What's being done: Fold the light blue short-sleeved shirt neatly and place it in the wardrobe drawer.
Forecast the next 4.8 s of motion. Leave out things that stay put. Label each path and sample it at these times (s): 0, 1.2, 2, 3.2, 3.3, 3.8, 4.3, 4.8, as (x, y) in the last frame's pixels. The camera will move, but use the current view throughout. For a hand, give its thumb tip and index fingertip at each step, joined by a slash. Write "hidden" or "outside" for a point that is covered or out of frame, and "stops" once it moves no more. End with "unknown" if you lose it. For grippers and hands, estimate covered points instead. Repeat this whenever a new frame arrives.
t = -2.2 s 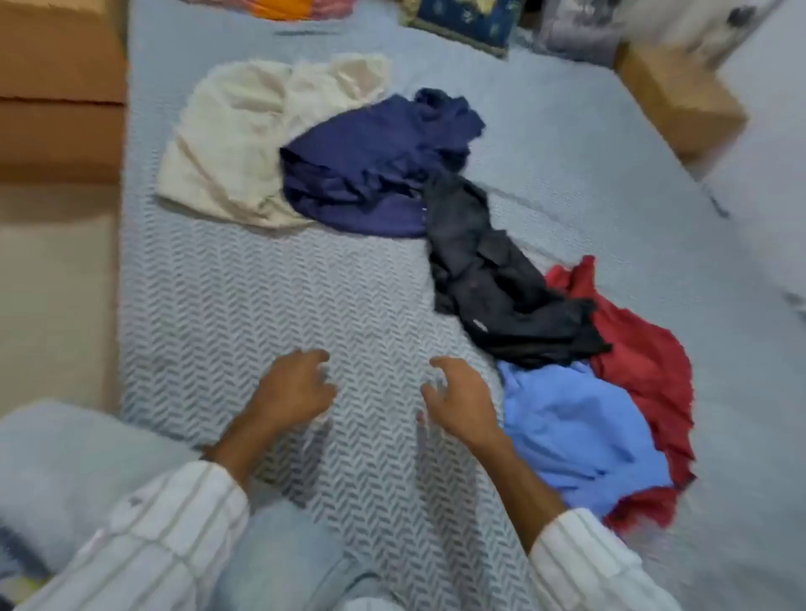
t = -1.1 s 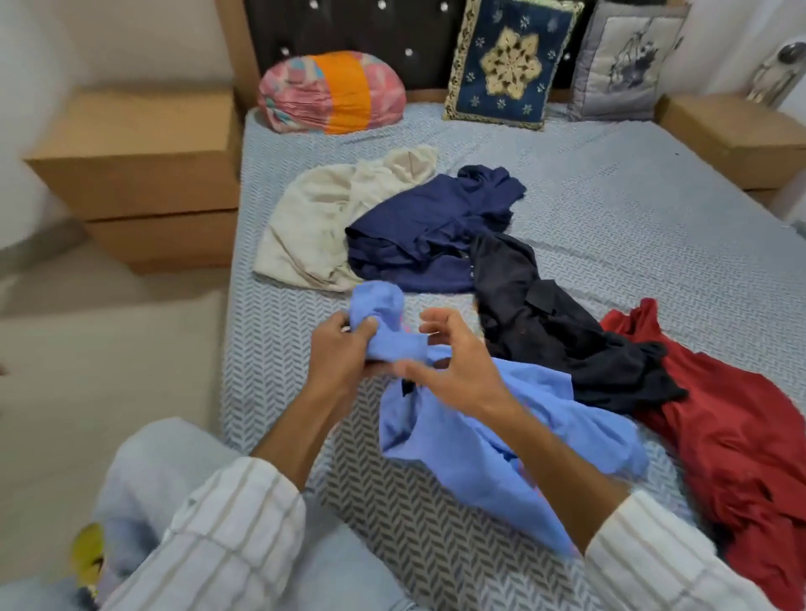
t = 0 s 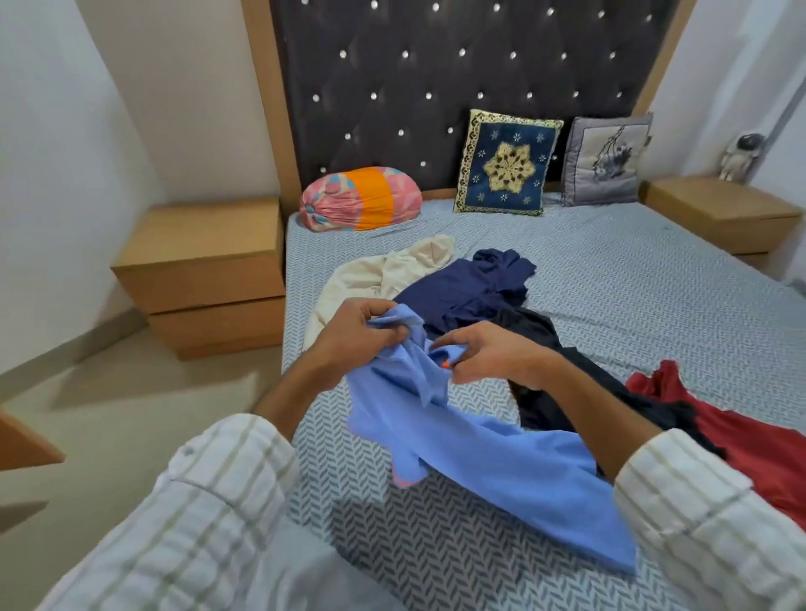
light blue polo shirt: (460, 435) (423, 374) (430, 390) (416, 357) (419, 384) (421, 413) (421, 424) (420, 421)
left hand: (404, 330)/(410, 333) (353, 265)/(349, 271) (304, 324)/(326, 326) (330, 431)/(345, 424) (334, 484)/(353, 478) (377, 548)/(367, 532) (402, 599)/(416, 575) (405, 565)/(416, 547)
right hand: (452, 374)/(433, 359) (475, 294)/(492, 295) (514, 312)/(514, 323) (534, 394)/(514, 389) (540, 445)/(519, 443) (501, 526)/(500, 484) (528, 578)/(524, 552) (523, 532)/(519, 522)

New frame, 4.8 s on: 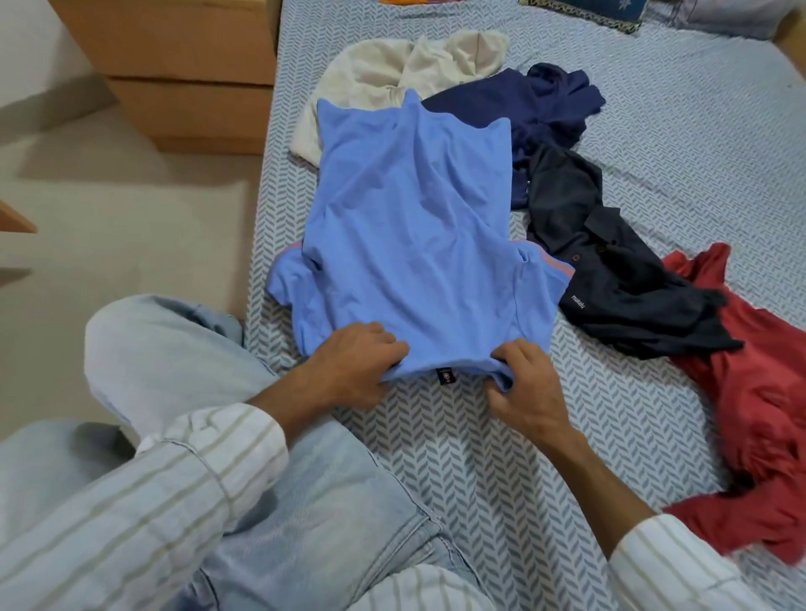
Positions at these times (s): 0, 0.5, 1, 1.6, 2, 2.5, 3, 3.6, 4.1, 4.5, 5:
light blue polo shirt: (416, 246) (415, 253) (411, 252) (399, 249) (396, 235) (397, 232) (405, 243) (407, 250) (419, 260) (408, 254) (407, 259)
left hand: (371, 383)/(385, 369) (357, 357)/(369, 350) (288, 284)/(284, 291) (236, 296)/(239, 278) (244, 307)/(240, 298) (238, 306)/(234, 295) (253, 308)/(221, 293) (490, 409)/(473, 374) (493, 402)/(496, 403) (494, 346)/(490, 338) (464, 298)/(460, 252)
right hand: (500, 378)/(499, 368) (437, 411)/(439, 358) (380, 412)/(368, 405) (312, 390)/(315, 384) (288, 244)/(275, 239) (297, 260)/(285, 263) (284, 246)/(279, 223) (555, 280)/(562, 305) (606, 311)/(611, 324) (586, 300)/(593, 321) (523, 199)/(522, 202)

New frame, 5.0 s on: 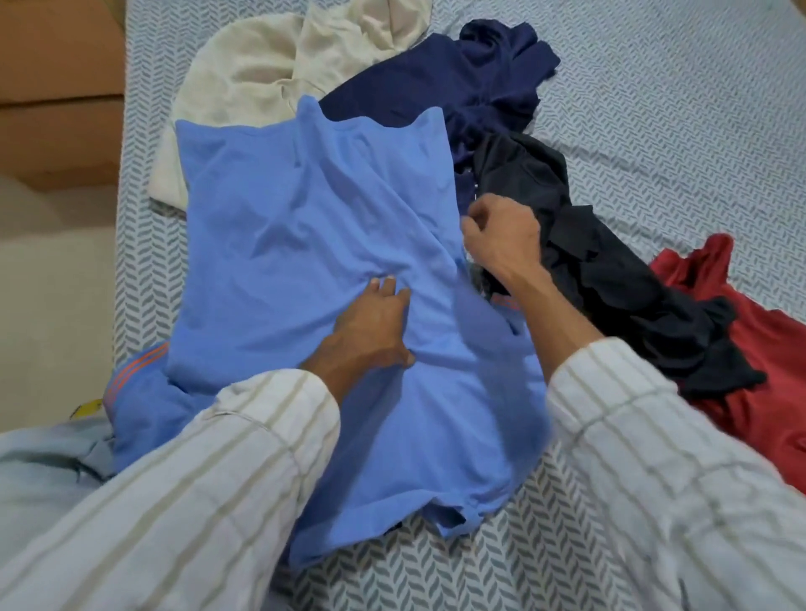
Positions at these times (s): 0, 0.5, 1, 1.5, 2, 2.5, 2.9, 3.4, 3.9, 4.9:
light blue polo shirt: (330, 321) (340, 315) (338, 310) (343, 321) (335, 313) (347, 328) (338, 334) (320, 353) (321, 338) (352, 323)
left hand: (411, 361)/(399, 297) (426, 360)/(402, 297) (430, 357)/(405, 296) (274, 201)/(270, 194) (177, 122)/(162, 138) (181, 206)/(144, 190) (156, 377)/(129, 358) (104, 434)/(83, 441) (219, 475)/(253, 454) (205, 191)/(192, 202)
right hand: (468, 221)/(469, 222) (441, 136)/(439, 141) (432, 144)/(448, 127) (364, 201)/(381, 199) (365, 201)/(382, 198) (367, 198)/(383, 195) (299, 277)/(329, 240) (156, 529)/(183, 470) (233, 397)/(249, 391) (239, 355)/(258, 353)

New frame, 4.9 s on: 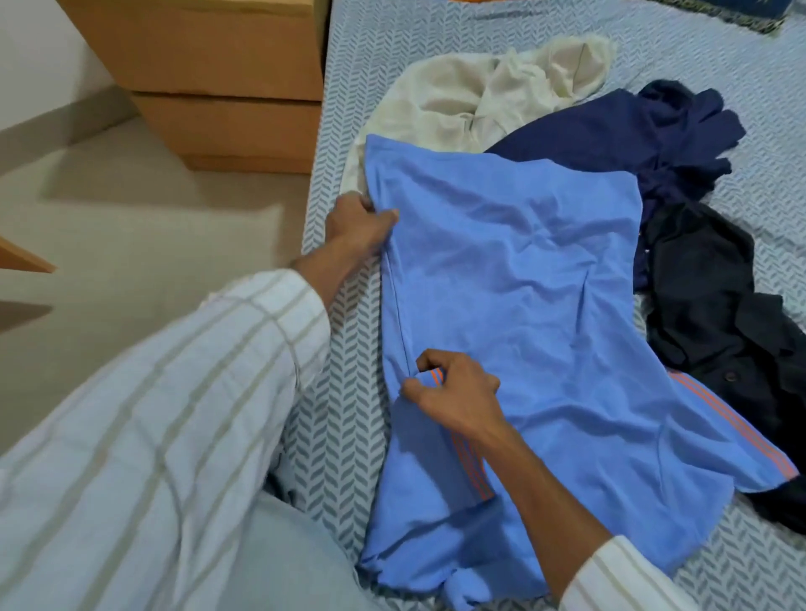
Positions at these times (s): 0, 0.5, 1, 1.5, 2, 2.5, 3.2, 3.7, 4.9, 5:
light blue polo shirt: (523, 372) (541, 364) (546, 366) (552, 373) (565, 400) (560, 394) (558, 381) (547, 384) (521, 373) (521, 370)
left hand: (399, 213)/(382, 221) (417, 124)/(406, 152) (473, 190)/(465, 199) (456, 380)/(428, 368) (435, 540)/(446, 475) (472, 588)/(477, 544) (517, 446)/(517, 435) (534, 360)/(545, 387) (524, 390)/(500, 389) (521, 389)/(496, 386)
right hand: (405, 377)/(422, 379) (438, 372)/(452, 386) (494, 387)/(503, 405) (485, 388)/(505, 396) (520, 410)/(560, 432) (545, 459)/(559, 429) (731, 471)/(748, 489) (584, 509)/(585, 502) (605, 214)/(623, 214) (601, 193)/(626, 197)

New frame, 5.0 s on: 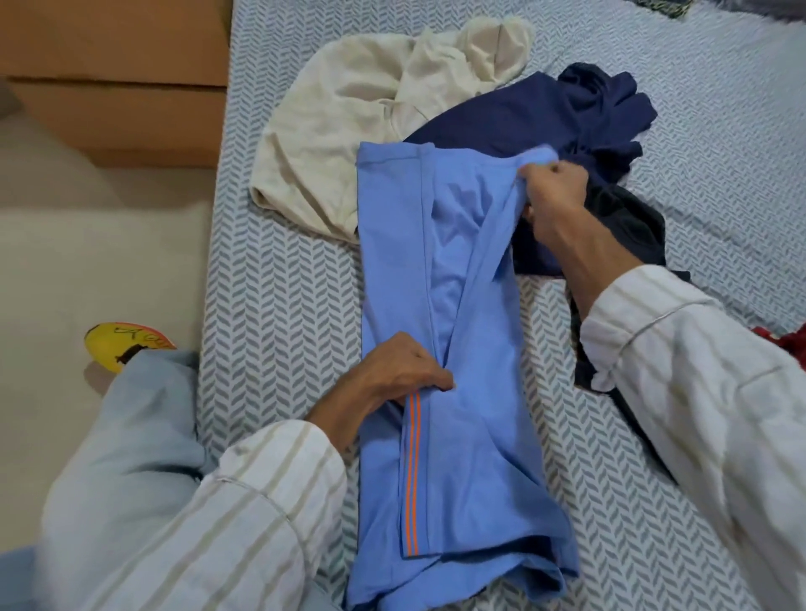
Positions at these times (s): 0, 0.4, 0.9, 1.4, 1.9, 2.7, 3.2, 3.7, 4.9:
light blue polo shirt: (451, 365) (445, 362) (444, 369) (453, 389) (454, 397) (439, 360) (439, 347) (442, 340) (438, 335)
left hand: (450, 384)/(423, 385) (445, 386)/(413, 377) (446, 372)/(418, 385) (449, 477)/(415, 429) (415, 496)/(393, 454) (367, 274)/(356, 290) (379, 159)/(369, 163) (377, 163)/(376, 165) (370, 155)/(368, 143)
right hand: (522, 179)/(544, 182) (436, 165)/(442, 177) (473, 312)/(482, 284) (548, 522)/(539, 484) (555, 548)/(534, 507) (464, 172)/(483, 170) (478, 154)/(479, 163) (477, 156)/(498, 134) (511, 153)/(514, 147)

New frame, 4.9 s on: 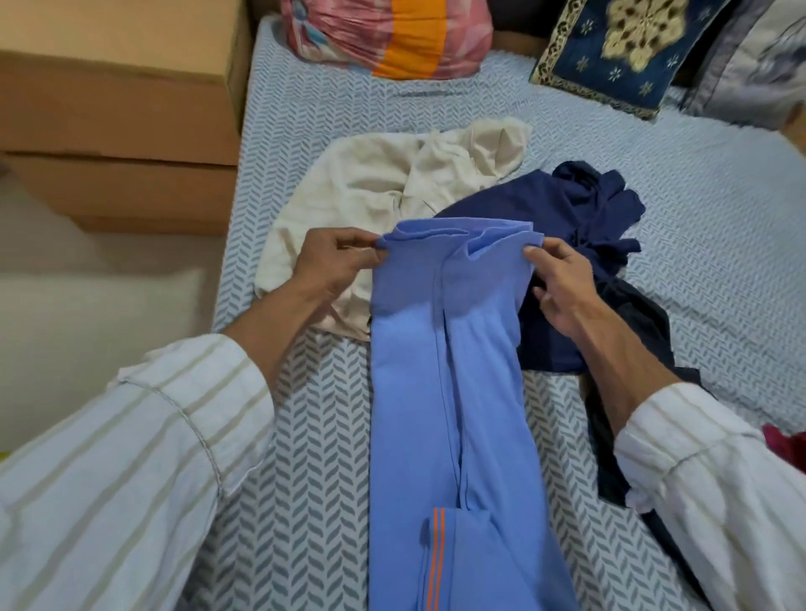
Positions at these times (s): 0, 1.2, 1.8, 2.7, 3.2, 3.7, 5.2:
light blue polo shirt: (453, 441) (478, 554) (467, 542) (464, 532) (476, 543) outside (507, 533)
left hand: (384, 256)/(383, 244) (410, 425)/(373, 470) (368, 482)/(368, 479) (406, 372)/(380, 367) (409, 382)/(400, 364) outside (402, 572)/(431, 514)
right hand: (520, 254)/(524, 249) (524, 472)/(520, 457) (536, 470)/(524, 457) (498, 374)/(521, 382) (538, 396)/(549, 377) outside (599, 501)/(594, 477)

